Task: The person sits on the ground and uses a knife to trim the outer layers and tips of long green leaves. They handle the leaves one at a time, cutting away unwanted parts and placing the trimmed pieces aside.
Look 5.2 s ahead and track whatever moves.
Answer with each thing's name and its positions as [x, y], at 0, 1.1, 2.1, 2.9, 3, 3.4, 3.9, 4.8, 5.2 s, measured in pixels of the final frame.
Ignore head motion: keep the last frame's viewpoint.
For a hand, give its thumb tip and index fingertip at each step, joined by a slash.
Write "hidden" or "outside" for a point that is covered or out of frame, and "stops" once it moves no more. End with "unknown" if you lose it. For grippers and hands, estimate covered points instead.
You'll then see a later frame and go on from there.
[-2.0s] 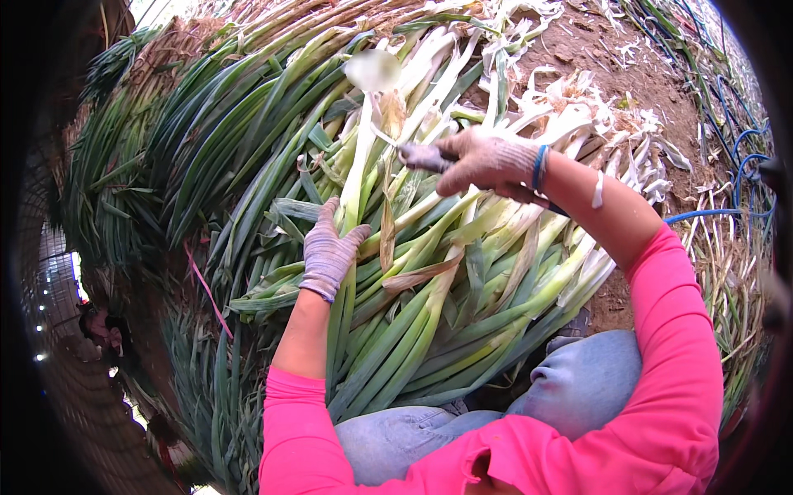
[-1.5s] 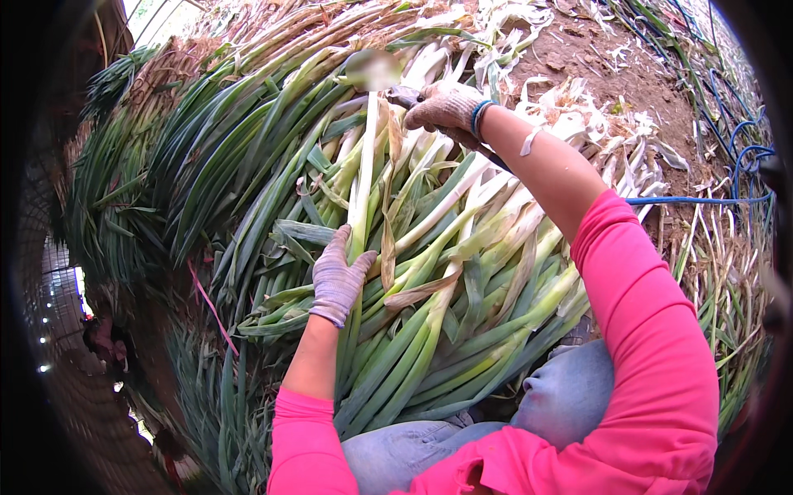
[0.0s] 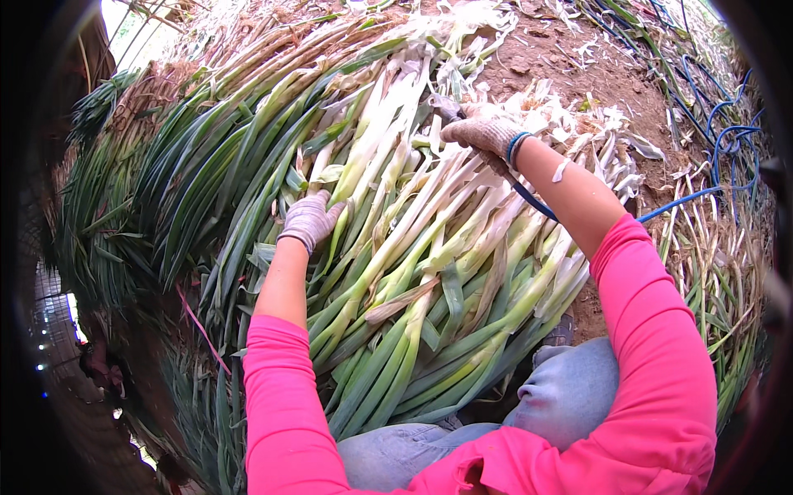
metal trimming tool with blue hose: [449, 110] [436, 122] [407, 154] [460, 105] [448, 136] [433, 145] [416, 182] [439, 119] [440, 97]
long green onion: hidden [359, 174] [350, 175] [371, 198] [368, 209] [392, 230] [389, 210] stops
long green onion: hidden hidden hidden hidden hidden hidden [368, 164] [373, 184] [372, 200]
left hand: [345, 201]/[324, 197] [382, 206]/[362, 187] [355, 194]/[332, 183] [376, 211]/[354, 206] [369, 223]/[352, 216] [384, 229]/[380, 227] [375, 179]/[353, 163] [382, 194]/[355, 176] [379, 214]/[354, 200]
right hand: [444, 143]/[453, 137] [439, 158]/[450, 141] [425, 180]/[434, 167] [462, 135]/[471, 127] [459, 167]/[460, 153] [451, 178]/[458, 165] [435, 211]/[435, 198] [447, 148]/[458, 140] [447, 125]/[456, 124]

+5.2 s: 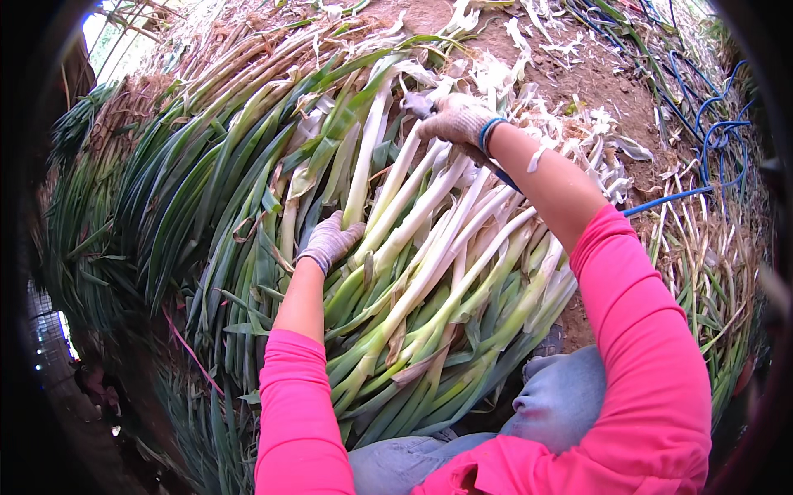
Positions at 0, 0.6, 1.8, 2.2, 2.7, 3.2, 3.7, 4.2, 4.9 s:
metal trimming tool with blue hose: [420, 105] [468, 124] [408, 237] [375, 238] [386, 131] [399, 110] [358, 207] [340, 236] [361, 216]
long green onion: [353, 213] [397, 234] hidden hidden hidden hidden hidden hidden hidden
long green onion: hidden [292, 225] [326, 206] [317, 219] [321, 222] [322, 226] [368, 240] hidden hidden
long green onion: hidden hidden hidden hidden hidden hidden hidden [301, 192] [313, 215]
left hand: [361, 228]/[336, 213] [399, 251]/[383, 238] [332, 228]/[314, 202] [326, 236]/[320, 217] [327, 238]/[323, 220] [332, 242]/[322, 222] [344, 223]/[343, 226] [298, 211]/[293, 188] [319, 231]/[299, 210]
right hand: [428, 135]/[437, 133] [474, 161]/[486, 138] [432, 269]/[427, 234] [402, 267]/[398, 247] [395, 161]/[413, 148] [406, 143]/[426, 133] [383, 237]/[388, 217] [364, 265]/[374, 244] [380, 247]/[386, 232]

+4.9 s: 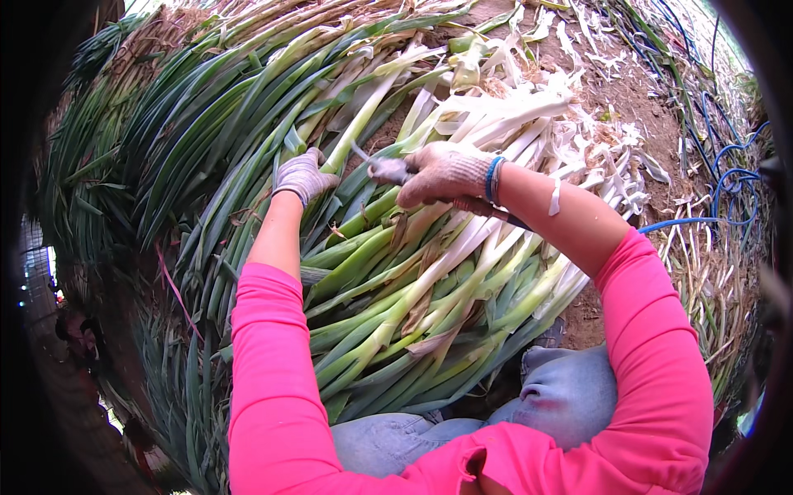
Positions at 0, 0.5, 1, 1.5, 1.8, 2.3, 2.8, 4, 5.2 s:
metal trimming tool with blue hose: [392, 171] [403, 154] [428, 89] [473, 103] [466, 106] [441, 136] [384, 223] [408, 131] [430, 142]
long green onion: [332, 167] [328, 178] [335, 193] [337, 201] [330, 203] [330, 203] hidden hidden hidden
long green onion: hidden hidden hidden hidden hidden [276, 158] [291, 212] [312, 253] [310, 235]
slender green onion: hidden hidden hidden hidden hidden hidden hidden [311, 206] [312, 187]
left hand: [336, 184]/[317, 161] [334, 194]/[315, 176] [338, 217]/[322, 202] [342, 217]/[322, 208] [312, 170]/[287, 150] [273, 181]/[257, 161] [291, 241]/[290, 228] [299, 255]/[292, 236] [330, 196]/[325, 196]
right hand: [407, 204]/[413, 192] [417, 185]/[431, 179] [431, 117]/[449, 116] [474, 135]/[487, 128] [470, 139]/[482, 132] [452, 166]/[463, 141] [406, 257]/[394, 232] [415, 158]/[433, 159] [409, 160]/[420, 157]

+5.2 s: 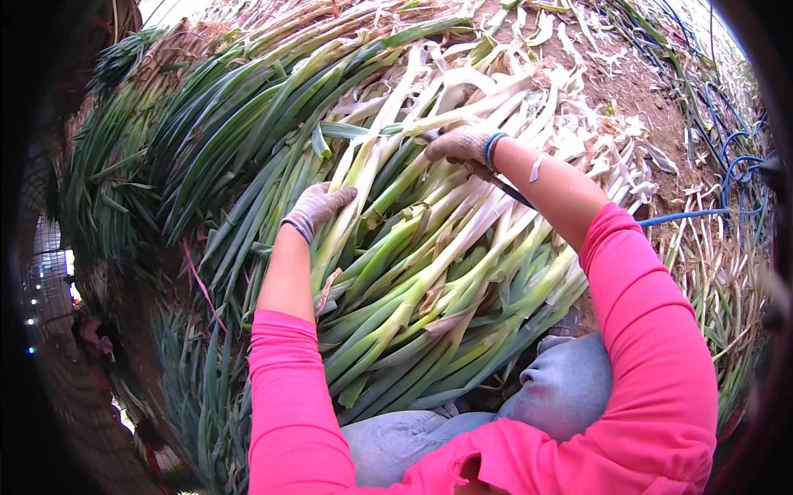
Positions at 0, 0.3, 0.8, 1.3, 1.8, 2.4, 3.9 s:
metal trimming tool with blue hose: [449, 139] [397, 212] [408, 154] [420, 85] [394, 162] [455, 147] [537, 196]
slender green onion: [339, 183] [331, 178] [339, 182] [352, 189] [372, 204] [354, 198] hidden
bunch of green onions: hidden hidden hidden hidden hidden [294, 162] [383, 200]
left hand: [357, 190]/[352, 192] [333, 178]/[323, 182] [331, 175]/[321, 178] [342, 184]/[330, 189] [372, 198]/[364, 199] [317, 177]/[281, 148] [404, 217]/[356, 161]
right hand: [430, 154]/[440, 154] [416, 246]/[403, 213] [423, 182]/[424, 167] [422, 113]/[444, 115] [409, 188]/[406, 167] [460, 178]/[458, 140] [545, 236]/[539, 195]

